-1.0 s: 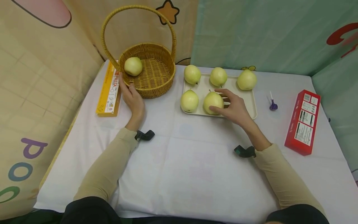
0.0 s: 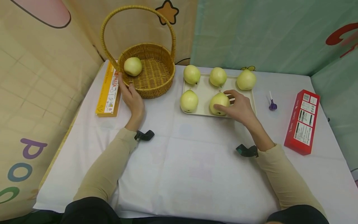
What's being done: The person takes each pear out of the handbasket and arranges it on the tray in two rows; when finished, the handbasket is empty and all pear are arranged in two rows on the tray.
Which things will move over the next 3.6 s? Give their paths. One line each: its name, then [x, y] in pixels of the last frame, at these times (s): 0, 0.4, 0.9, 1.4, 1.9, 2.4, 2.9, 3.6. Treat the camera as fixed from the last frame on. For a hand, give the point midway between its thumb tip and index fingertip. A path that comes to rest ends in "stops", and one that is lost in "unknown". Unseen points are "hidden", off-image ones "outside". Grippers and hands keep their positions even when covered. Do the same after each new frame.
right hand: [219, 99] [220, 97] [219, 86] [207, 79] [189, 71] [168, 64] [150, 62] [138, 58]

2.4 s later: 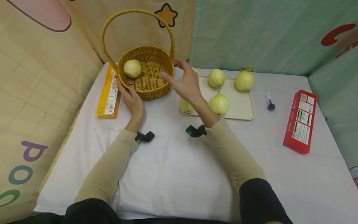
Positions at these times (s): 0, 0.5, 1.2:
right hand: [167, 66] [150, 64] [138, 60]

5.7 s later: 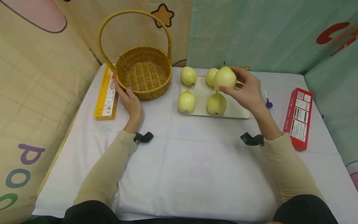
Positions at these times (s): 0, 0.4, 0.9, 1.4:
pale green pear: [225, 79] [239, 89] [243, 103] [244, 107]
right hand: [224, 77] [238, 86] [242, 99] [244, 102]

